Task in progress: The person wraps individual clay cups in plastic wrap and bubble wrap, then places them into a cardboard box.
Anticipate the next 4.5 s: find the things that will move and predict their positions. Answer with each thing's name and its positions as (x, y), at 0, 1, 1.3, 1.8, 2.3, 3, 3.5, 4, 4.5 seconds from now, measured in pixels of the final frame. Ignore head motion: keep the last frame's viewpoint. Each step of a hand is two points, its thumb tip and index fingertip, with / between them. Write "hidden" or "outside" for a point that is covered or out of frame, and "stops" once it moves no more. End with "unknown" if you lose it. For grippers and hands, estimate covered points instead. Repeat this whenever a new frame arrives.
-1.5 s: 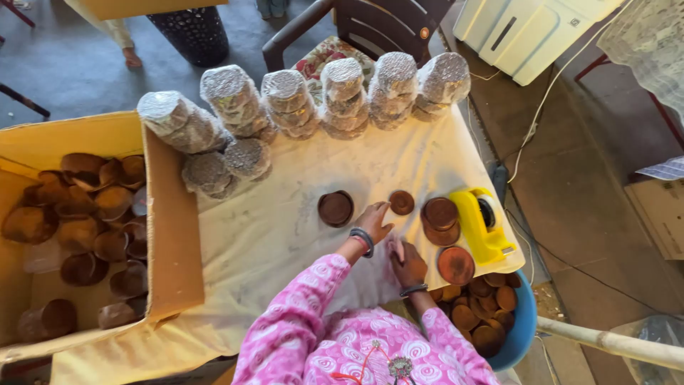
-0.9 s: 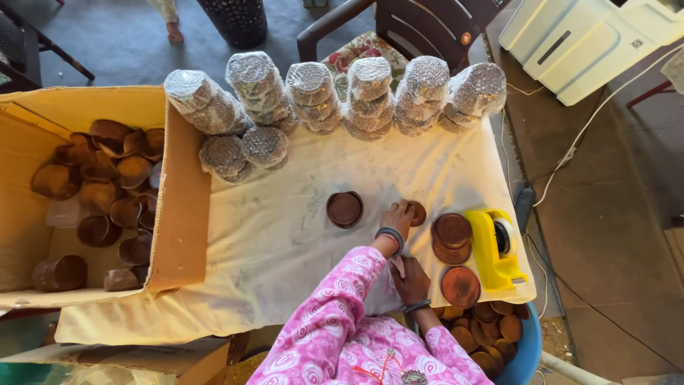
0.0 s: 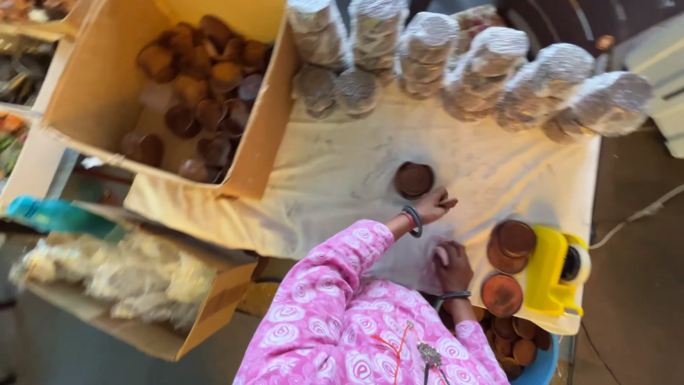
small round clay saucer: hidden hidden (371, 188) (368, 184) (374, 184) (364, 182) (382, 208) (427, 185) (420, 182)
pink wiping cloth: (439, 257) (368, 186) (377, 179) (375, 173) (384, 172) (378, 172) (399, 203) (447, 280) (464, 241)
left hand: (454, 203)/(444, 202) (363, 166)/(385, 164) (365, 162)/(389, 162) (360, 156)/(387, 156) (373, 162)/(385, 175) (357, 157)/(386, 154) (390, 187)/(385, 199) (430, 187)/(430, 178) (353, 200)/(360, 205)
right hand: (435, 254)/(440, 244) (361, 193)/(361, 174) (370, 183)/(373, 165) (367, 178)/(370, 161) (376, 165)/(380, 156) (372, 176)/(375, 160) (395, 193)/(398, 190) (461, 260)/(456, 258) (464, 231)/(469, 227)

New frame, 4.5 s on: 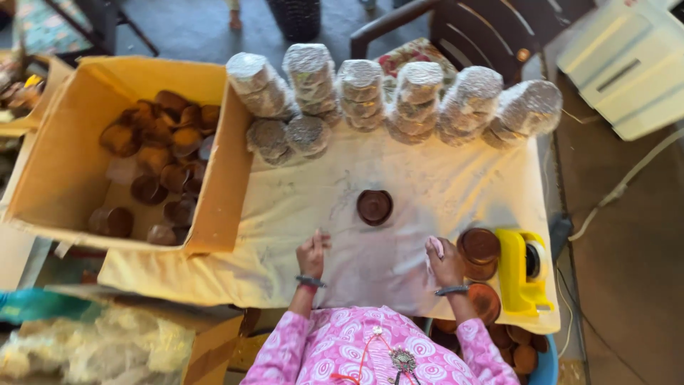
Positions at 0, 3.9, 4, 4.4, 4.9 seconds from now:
clear bubble wrap sheet: hidden (190, 236) (216, 221) (293, 212) (350, 212)
left hand: (319, 232)/(327, 236) (226, 239)/(230, 226) (257, 226)/(260, 213) (338, 236)/(328, 218) (304, 214)/(283, 188)

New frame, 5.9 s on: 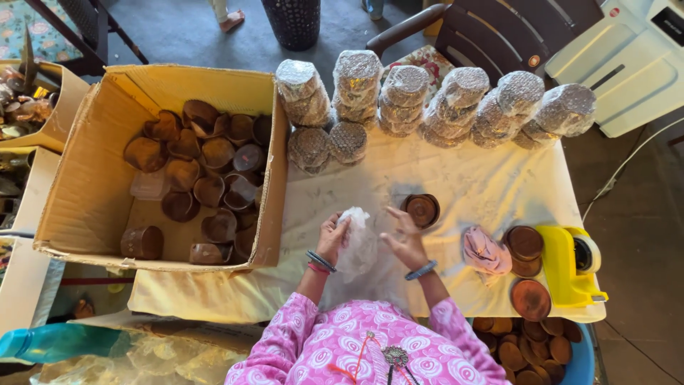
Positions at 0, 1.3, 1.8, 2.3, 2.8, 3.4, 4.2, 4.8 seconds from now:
clear bubble wrap sheet: (357, 242) (380, 207) (376, 233) (381, 238) (389, 233) (379, 242) (388, 234) (395, 183)
left hand: (348, 217)/(351, 213) (336, 241)/(351, 231) (342, 236)/(341, 228) (355, 208)/(360, 211) (365, 231)/(380, 227) (365, 217)/(374, 223) (358, 194)/(368, 198) (406, 216)/(418, 205)
right hand: (382, 235)/(387, 208) (433, 227)/(431, 220) (424, 246)/(419, 246) (414, 271)/(408, 261) (437, 222)/(427, 221) (407, 231)/(405, 227) (425, 225)/(428, 226) (446, 167)/(451, 160)

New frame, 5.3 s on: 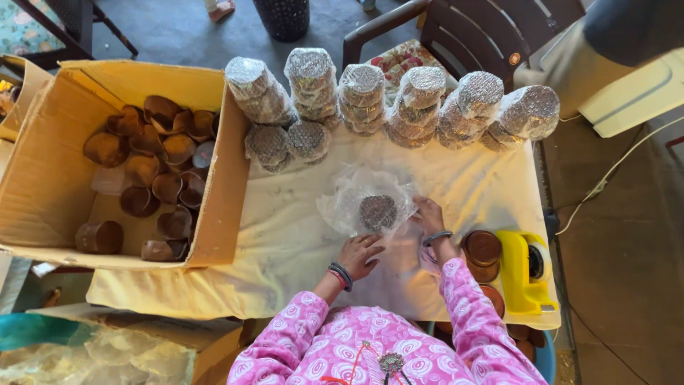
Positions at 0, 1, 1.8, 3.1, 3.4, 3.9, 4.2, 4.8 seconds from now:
round dark clay cup: (377, 212) (377, 212) (385, 212) (382, 231) (382, 219) stops
clear bubble wrap sheet: (370, 203) (383, 209) (384, 205) (384, 229) (379, 222) (380, 233) (368, 223) (373, 225)
left hand: (376, 261)/(383, 248) (392, 236)/(385, 196) (372, 237)/(372, 193) (368, 204)/(361, 211) (333, 196)/(330, 198) (349, 253)/(346, 250) (316, 243)/(310, 235) (402, 287)/(408, 259)
right hand: (416, 198)/(413, 196) (421, 217)/(429, 203) (389, 238)/(398, 191) (402, 226)/(391, 235) (412, 228)/(417, 232) (438, 259)/(436, 255) (443, 224)/(448, 218) (396, 197)/(404, 186)

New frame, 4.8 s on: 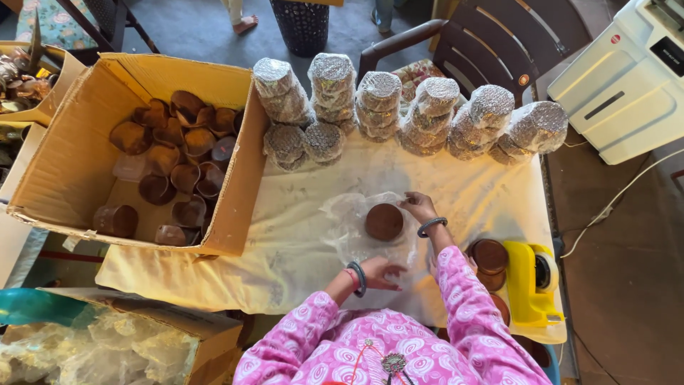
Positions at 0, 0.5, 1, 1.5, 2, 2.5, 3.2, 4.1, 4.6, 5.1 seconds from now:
clear bubble wrap sheet: (373, 226) (370, 224) (367, 224) (370, 223) (367, 221) (365, 223) (369, 225) (364, 225) (364, 224) (361, 215)
left hand: (398, 288)/(406, 261) (386, 245)/(388, 229) (371, 243)/(375, 222) (377, 246)/(388, 222) (371, 239)/(390, 221) (380, 238)/(382, 222) (370, 239)/(384, 226) (384, 284)/(373, 259) (377, 270)/(377, 250) (386, 230)/(383, 227)
right hand: (397, 201)/(406, 192) (405, 200)/(404, 198) (388, 243)/(379, 228) (414, 238)/(425, 228) (395, 234)/(396, 230) (388, 225)/(385, 212) (405, 242)/(405, 224) (401, 244)/(389, 222) (388, 255)/(389, 221) (392, 234)/(388, 224)

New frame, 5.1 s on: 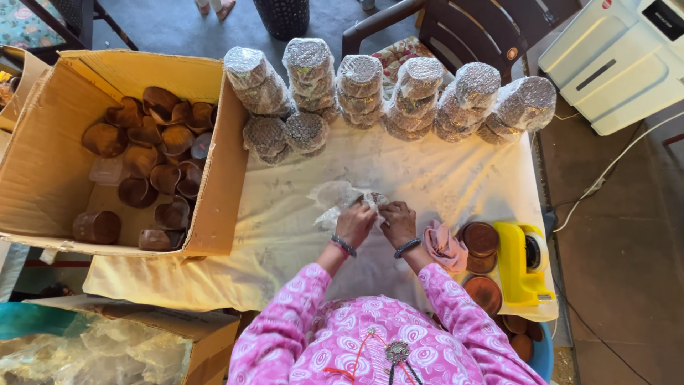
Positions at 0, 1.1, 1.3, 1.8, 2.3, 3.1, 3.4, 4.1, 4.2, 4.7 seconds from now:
clear bubble wrap sheet: (349, 205) (346, 208) (348, 206) (348, 208) (349, 202) (353, 204) (352, 206) (364, 208) stops
left hand: (376, 219)/(373, 216) (375, 239)/(375, 222) (376, 239)/(373, 215) (342, 229)/(338, 223) (378, 208)/(377, 204) (348, 215)/(312, 197) (339, 197)/(321, 185) (383, 223)/(384, 216) (348, 196)/(352, 195) (368, 179)/(350, 179)
right hand: (382, 223)/(378, 212) (376, 210)/(380, 206) (378, 214)/(379, 206) (375, 207)/(371, 193) (377, 207)/(376, 190) (377, 207)/(376, 188) (377, 213)/(367, 205) (375, 212)/(380, 185) stops

